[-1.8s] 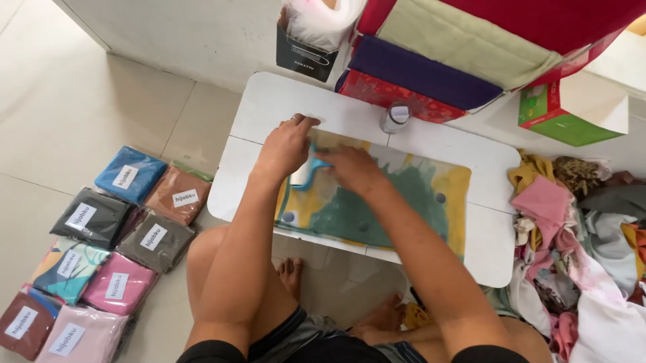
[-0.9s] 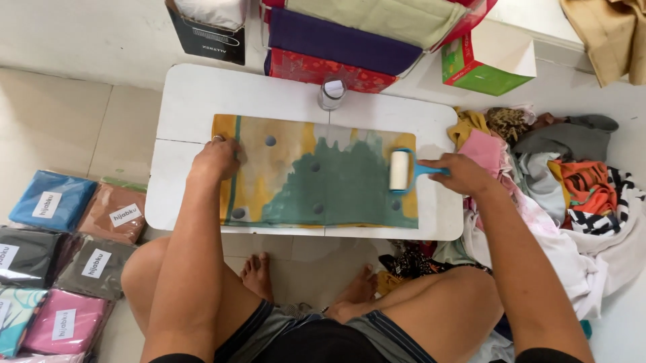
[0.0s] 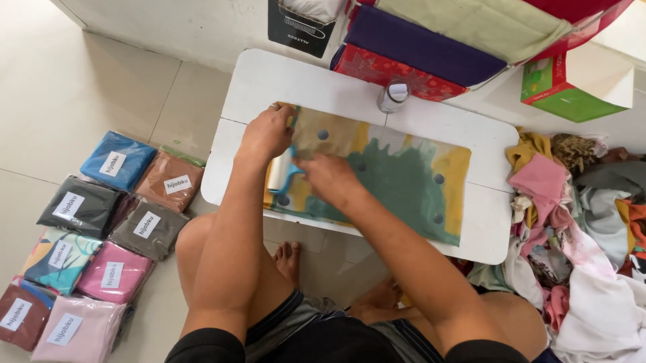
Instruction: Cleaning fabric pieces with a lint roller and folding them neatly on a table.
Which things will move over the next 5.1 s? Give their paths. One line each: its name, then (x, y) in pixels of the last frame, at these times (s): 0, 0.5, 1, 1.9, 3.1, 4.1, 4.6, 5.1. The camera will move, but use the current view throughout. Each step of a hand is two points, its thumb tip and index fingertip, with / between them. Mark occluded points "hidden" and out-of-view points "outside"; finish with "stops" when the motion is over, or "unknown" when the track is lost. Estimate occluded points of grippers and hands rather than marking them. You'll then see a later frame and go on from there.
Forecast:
blue lint roller: (286, 170) (341, 189) (461, 228) (281, 200) outside (588, 106) stops
left hand: (289, 136)/(293, 120) (290, 165)/(291, 156) (283, 194)/(290, 170) (293, 154)/(296, 148) (325, 162)/(322, 142) (275, 114)/(291, 98) (283, 112)/(288, 108) (273, 131)/(275, 126)
right hand: (313, 178)/(301, 165) (375, 203)/(363, 187) (485, 242)/(473, 225) (293, 211)/(283, 194) (631, 172)/outside (449, 161)/(445, 143) (449, 156)/(450, 153) (465, 191)/(468, 188)

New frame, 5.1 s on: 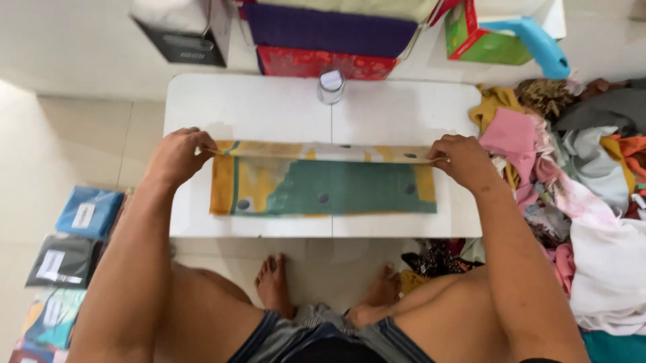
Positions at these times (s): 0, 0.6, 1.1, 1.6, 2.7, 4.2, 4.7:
blue lint roller: (529, 38) (529, 38) (529, 38) (529, 38) (529, 38) (398, 98) (334, 163)
yellow and green patterned scarf: (324, 179) (333, 192) (333, 194) (331, 192) (314, 167) stops
left hand: (210, 155)/(211, 150) (215, 206)/(219, 197) (213, 210)/(223, 204) (224, 162)/(235, 152) (231, 154)/(234, 135) (286, 162)/(291, 159) (272, 175)/(279, 165)
right hand: (435, 165)/(436, 162) (441, 212)/(438, 207) (436, 221)/(436, 217) (431, 171)/(421, 151) (415, 159)/(417, 138) (420, 138)/(423, 106) (358, 161)/(349, 150)

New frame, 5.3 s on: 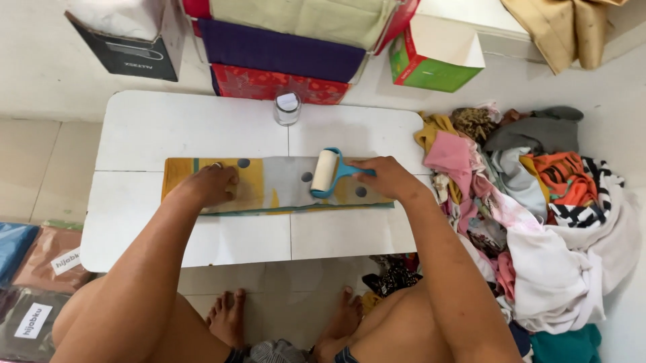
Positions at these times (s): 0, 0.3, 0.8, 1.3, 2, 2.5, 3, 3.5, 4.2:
blue lint roller: (334, 172) (399, 187) (364, 171) (354, 185) (244, 186) (196, 188) (237, 163) (226, 167) (192, 173)
left hand: (230, 196)/(233, 184) (227, 201)/(230, 187) (210, 209)/(211, 199) (189, 207)/(189, 200) (190, 173)/(193, 159) (185, 159)/(188, 145) (171, 158)/(174, 147) (170, 159)/(171, 147) (175, 161)/(170, 148)
right hand: (354, 179)/(350, 167) (422, 192)/(419, 179) (386, 175)/(381, 162) (380, 188)/(375, 173) (261, 187)/(258, 175) (213, 189)/(211, 177) (257, 160)/(254, 150) (243, 164)/(241, 153) (205, 171)/(204, 161)

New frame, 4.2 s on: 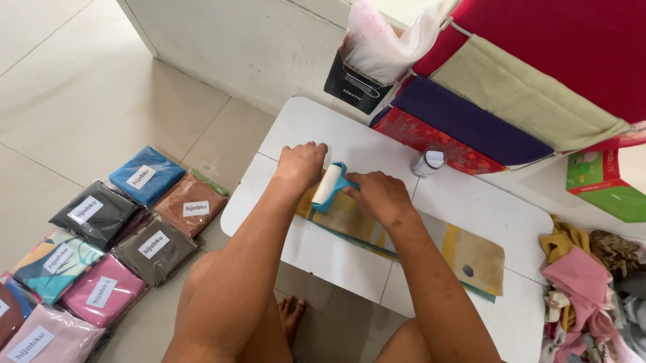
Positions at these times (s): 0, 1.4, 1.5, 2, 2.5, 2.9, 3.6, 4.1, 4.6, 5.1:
blue lint roller: (334, 186) (482, 253) (468, 247) (505, 281) (408, 240) (467, 273) (424, 250) (327, 209) (358, 200) (319, 189)
left hand: (318, 168)/(319, 155) (311, 190)/(320, 176) (317, 195)/(327, 184) (314, 208)/(328, 190) (319, 217)/(321, 212) (311, 211)/(307, 205) (315, 200)/(307, 186) (324, 185)/(328, 174) (314, 172)/(319, 164) (312, 174)/(322, 160)
right hand: (350, 190)/(347, 179) (504, 269)/(505, 256) (489, 263)/(486, 248) (529, 300)/(526, 287) (426, 251)/(420, 236) (487, 287)/(486, 274) (444, 263)/(441, 246) (342, 212)/(340, 202) (378, 206)/(373, 195) (334, 193)/(331, 182)

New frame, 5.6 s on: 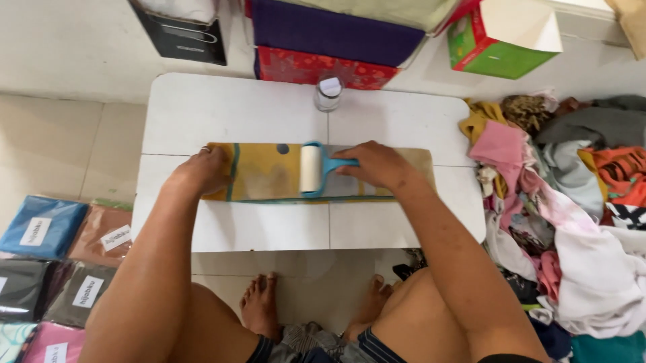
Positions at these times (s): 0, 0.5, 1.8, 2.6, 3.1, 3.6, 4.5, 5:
blue lint roller: (320, 168) (428, 175) (416, 152) (415, 166) (363, 174) (425, 185) (299, 146) (257, 148)
left hand: (227, 179)/(218, 161) (232, 179)/(221, 169) (248, 181)/(241, 166) (238, 184)/(230, 167) (236, 188)/(228, 174) (237, 187)/(229, 174) (224, 153)/(217, 140) (207, 140)/(210, 139)
right hand: (340, 171)/(333, 159) (453, 181)/(448, 171) (437, 173)/(437, 155) (439, 187)/(437, 171) (399, 189)/(385, 170) (452, 176)/(435, 159) (310, 148)/(290, 136) (266, 160)/(249, 142)

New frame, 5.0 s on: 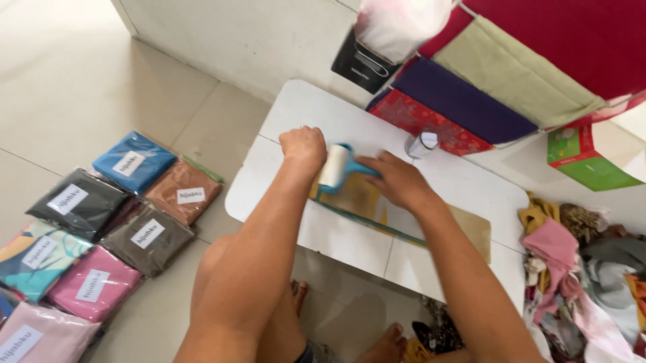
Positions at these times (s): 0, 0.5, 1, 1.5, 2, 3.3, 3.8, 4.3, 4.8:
blue lint roller: (342, 167) (339, 191) (382, 213) (490, 264) (642, 189) (614, 186) stops
yellow and green patterned scarf: (392, 210) (392, 210) (392, 210) (392, 210) (392, 210) (401, 214) (403, 221) (393, 226) (391, 227)
left hand: (314, 145)/(311, 145) (312, 147)/(312, 145) (310, 186)/(308, 180) (313, 189)/(301, 179) (337, 174)/(336, 159) (319, 163)/(324, 156) (308, 188)/(312, 191) (304, 208)/(319, 187) (307, 196)/(315, 181)
right hand: (368, 181)/(357, 161) (364, 208)/(351, 187) (413, 230)/(399, 209) (522, 288)/(514, 266) (633, 230)/outside (490, 244)/(488, 235) (484, 286)/(481, 277) (457, 278)/(457, 248) (473, 269)/(474, 240)

